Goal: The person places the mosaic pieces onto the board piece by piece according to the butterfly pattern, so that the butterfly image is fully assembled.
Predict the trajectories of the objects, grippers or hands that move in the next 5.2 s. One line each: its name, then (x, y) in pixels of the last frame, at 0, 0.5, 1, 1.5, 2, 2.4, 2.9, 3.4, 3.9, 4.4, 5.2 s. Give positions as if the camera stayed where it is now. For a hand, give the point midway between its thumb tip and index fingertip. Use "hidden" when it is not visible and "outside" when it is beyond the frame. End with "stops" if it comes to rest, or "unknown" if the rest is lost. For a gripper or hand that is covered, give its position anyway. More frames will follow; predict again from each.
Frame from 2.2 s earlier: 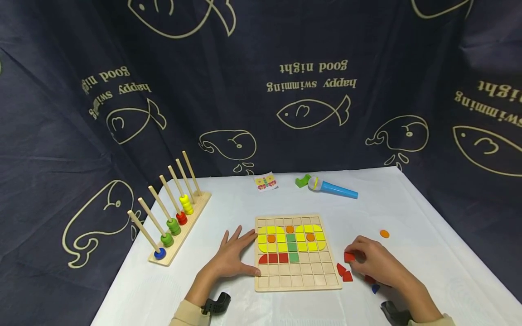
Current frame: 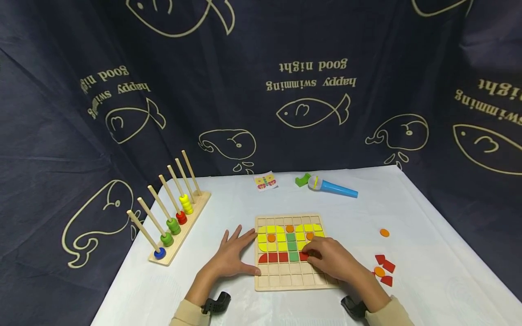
red square tile: (389, 266) (389, 266) (389, 266) (389, 266) (389, 265) (379, 260) (353, 257) (331, 254) (320, 256) (313, 256) (315, 255)
right hand: (305, 259) (312, 261) (345, 260) (384, 265) (388, 270) (377, 264) (350, 259) (330, 257) (319, 259) (315, 260) (326, 259)

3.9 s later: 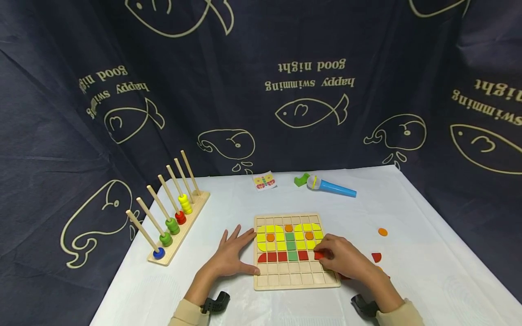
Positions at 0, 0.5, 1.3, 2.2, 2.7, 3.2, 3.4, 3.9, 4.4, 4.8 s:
red quarter-circle tile: hidden hidden hidden (341, 265) (347, 264) (344, 263) (344, 262) (341, 263) (332, 254) (323, 255)
right hand: (318, 259) (313, 259) (325, 258) (345, 266) (347, 264) (342, 267) (342, 267) (341, 265) (333, 259) (324, 258)

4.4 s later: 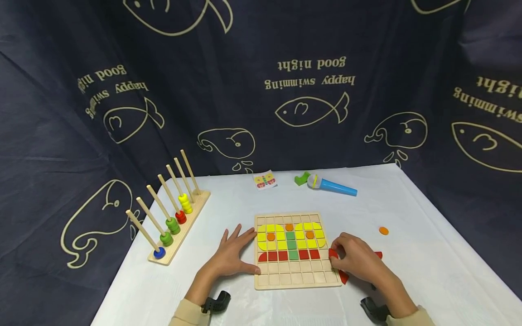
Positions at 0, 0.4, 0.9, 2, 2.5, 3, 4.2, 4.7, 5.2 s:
red quarter-circle tile: (343, 277) (343, 277) (343, 277) (344, 276) (346, 273) (340, 263) (274, 269) (262, 267) (261, 267)
right hand: (334, 258) (325, 257) (325, 257) (342, 281) (347, 278) (342, 269) (275, 274) (262, 273) (264, 270)

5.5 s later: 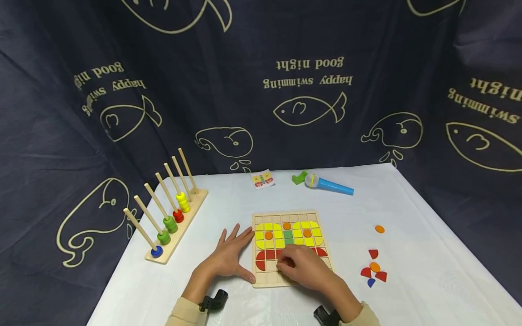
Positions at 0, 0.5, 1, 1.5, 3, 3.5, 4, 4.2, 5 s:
orange round tile: (379, 229) (379, 229) (379, 229) (379, 228) (354, 239) (333, 247) (314, 254) (303, 255) (276, 263)
right hand: (278, 268) (319, 263) (371, 247) (383, 231) (353, 242) (332, 250) (312, 257) (301, 259) (275, 266)

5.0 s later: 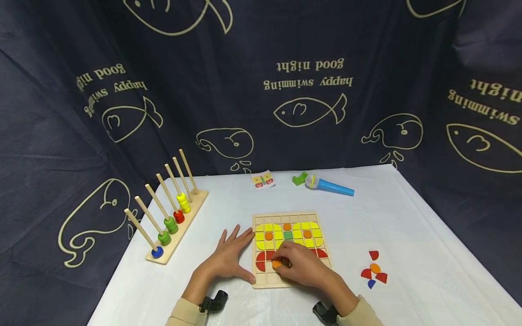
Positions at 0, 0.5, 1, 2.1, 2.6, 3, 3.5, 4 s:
red quarter-circle tile: (374, 254) (374, 254) (374, 254) (374, 254) (374, 254) (371, 254) (356, 255) (331, 256)
right hand: (275, 267) (271, 267) (271, 267) (366, 255) (374, 260) (369, 258) (355, 259) (330, 262)

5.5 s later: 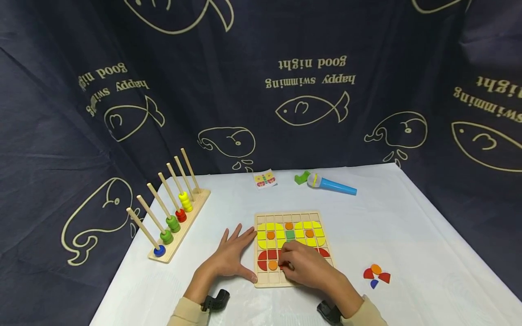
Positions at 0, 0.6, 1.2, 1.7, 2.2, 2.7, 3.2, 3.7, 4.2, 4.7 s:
blue semicircle tile: (374, 283) (374, 283) hidden hidden (370, 279) (352, 274) (328, 272) (312, 267) (299, 264) (293, 262)
red quarter-circle tile: (369, 273) (369, 273) (369, 273) (369, 273) (361, 271) stops
right hand: (281, 271) (294, 268) (349, 275) (378, 286) (371, 284) (352, 279) (328, 276) (310, 271) (296, 270) (294, 265)

